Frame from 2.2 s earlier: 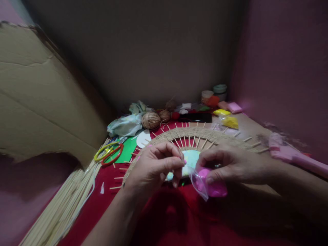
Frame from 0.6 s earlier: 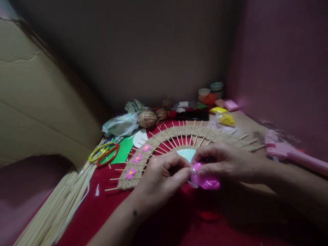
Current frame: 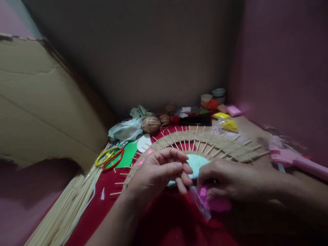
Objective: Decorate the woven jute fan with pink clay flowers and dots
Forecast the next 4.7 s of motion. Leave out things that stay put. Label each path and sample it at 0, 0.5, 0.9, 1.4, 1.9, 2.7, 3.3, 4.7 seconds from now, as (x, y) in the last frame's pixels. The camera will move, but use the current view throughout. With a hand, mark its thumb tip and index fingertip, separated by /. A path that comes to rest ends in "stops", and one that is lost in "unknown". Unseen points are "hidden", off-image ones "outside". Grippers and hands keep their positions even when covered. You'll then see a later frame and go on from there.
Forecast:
plastic bag of pink clay: (211, 202) (212, 201) (211, 202) (212, 203) (212, 204) (217, 212) (214, 211) hidden
small pink clay ball: (183, 165) (182, 162) (175, 165) (173, 153) (179, 160) (180, 171) (177, 167) hidden
left hand: (184, 167)/(187, 160) (181, 162)/(186, 161) (180, 165)/(177, 160) (177, 154)/(179, 154) (178, 163)/(183, 163) (180, 173)/(181, 172) (175, 171)/(180, 169) (177, 169)/(180, 170)
right hand: (207, 196)/(204, 197) (207, 195)/(204, 196) (206, 198)/(204, 197) (206, 200)/(203, 198) (208, 201)/(203, 199) (214, 208)/(213, 208) (211, 212)/(209, 208) unknown

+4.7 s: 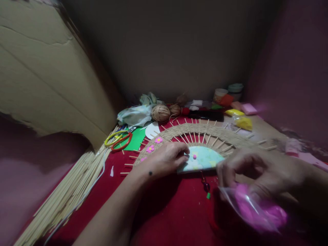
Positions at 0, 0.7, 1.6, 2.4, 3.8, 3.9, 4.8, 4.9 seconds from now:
plastic bag of pink clay: hidden (212, 168) (214, 164) (215, 182) (216, 199) stops
small pink clay ball: hidden hidden hidden (191, 144) (187, 141) (184, 139) (187, 138) (182, 136)
left hand: (186, 157)/(189, 158) (200, 156)/(200, 157) (203, 158)/(205, 159) (193, 142)/(192, 147) (189, 139)/(180, 138) (188, 137)/(182, 138) (190, 137)/(192, 143) (186, 133)/(186, 147)

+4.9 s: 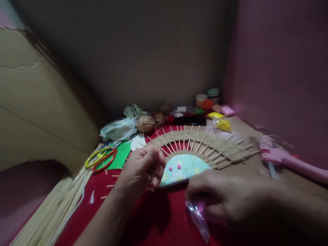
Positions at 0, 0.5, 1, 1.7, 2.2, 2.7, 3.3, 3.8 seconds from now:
plastic bag of pink clay: (201, 214) (201, 214) (202, 214) (202, 214) (202, 214) (199, 193) (195, 178) (197, 187)
small pink clay ball: (158, 152) (168, 161) (173, 160) (175, 166) (176, 169) hidden hidden hidden
left hand: (161, 148)/(164, 163) (172, 162)/(169, 158) (175, 161)/(175, 160) (175, 170)/(178, 171) (176, 169)/(177, 170) (178, 173)/(177, 175) (185, 174)/(191, 172) (184, 185)/(180, 188)
right hand: (213, 215)/(195, 209) (212, 214)/(196, 209) (213, 214)/(196, 211) (213, 214)/(197, 210) (213, 213)/(196, 211) (193, 190)/(180, 182) (188, 175)/(176, 166) (190, 182)/(175, 171)

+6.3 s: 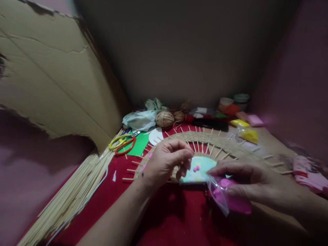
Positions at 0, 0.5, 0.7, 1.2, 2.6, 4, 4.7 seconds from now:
plastic bag of pink clay: (230, 195) (235, 179) (237, 175) (237, 175) (222, 177) (218, 200) (217, 200)
small pink clay ball: (192, 153) (192, 151) (191, 155) hidden hidden (204, 169) (204, 169)
small pink clay ball: hidden hidden hidden hidden hidden (194, 152) (187, 148)
left hand: (194, 151)/(190, 156) (195, 152)/(199, 152) (200, 159)/(194, 156) (207, 169)/(208, 170) (206, 168)/(209, 171) (197, 152)/(194, 156) (191, 145)/(189, 153)
right hand: (223, 190)/(208, 177) (226, 172)/(213, 160) (228, 169)/(216, 156) (230, 170)/(216, 155) (217, 172)/(203, 160) (216, 202)/(197, 185) (218, 206)/(198, 191)

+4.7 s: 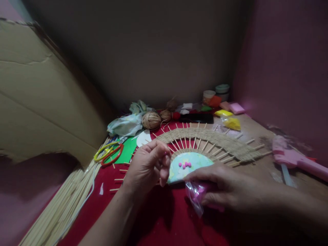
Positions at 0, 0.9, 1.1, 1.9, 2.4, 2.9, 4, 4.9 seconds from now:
plastic bag of pink clay: (202, 195) hidden hidden (223, 196) stops
small pink clay ball: (165, 149) (171, 147) (175, 150) (177, 151) (181, 155) (169, 137) (165, 136) (161, 141)
left hand: (167, 144)/(168, 153) (175, 148)/(176, 144) (177, 149)/(178, 156) (177, 153)/(181, 152) (181, 151)/(180, 159) (147, 135)/(148, 135) (158, 134)/(155, 128) (154, 137)/(159, 131)

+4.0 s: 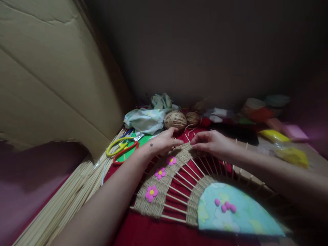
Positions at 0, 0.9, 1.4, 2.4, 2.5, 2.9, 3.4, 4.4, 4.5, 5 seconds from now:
small pink clay ball: (217, 202) (217, 202) (217, 202) (217, 202) (217, 202) (217, 202) (218, 200) (190, 149) (190, 149) (193, 152)
small pink clay ball: (192, 146) (185, 150) (184, 151) (186, 155) (186, 155) (188, 154) stops
left hand: (185, 142)/(179, 131) (178, 144)/(183, 137) (182, 146)/(182, 136) (180, 149)/(185, 139) (181, 148)/(185, 139) (182, 147)/(185, 139) (184, 147)/(186, 141) stops
right hand: (192, 147)/(192, 147) (186, 151)/(184, 153) (188, 153)/(184, 157) (193, 155)/(186, 161) (193, 155)/(186, 161) (200, 154)/(191, 158) (228, 208)/(236, 220) (192, 151)/(190, 151) (192, 152)/(189, 151) (199, 151)/(193, 151)

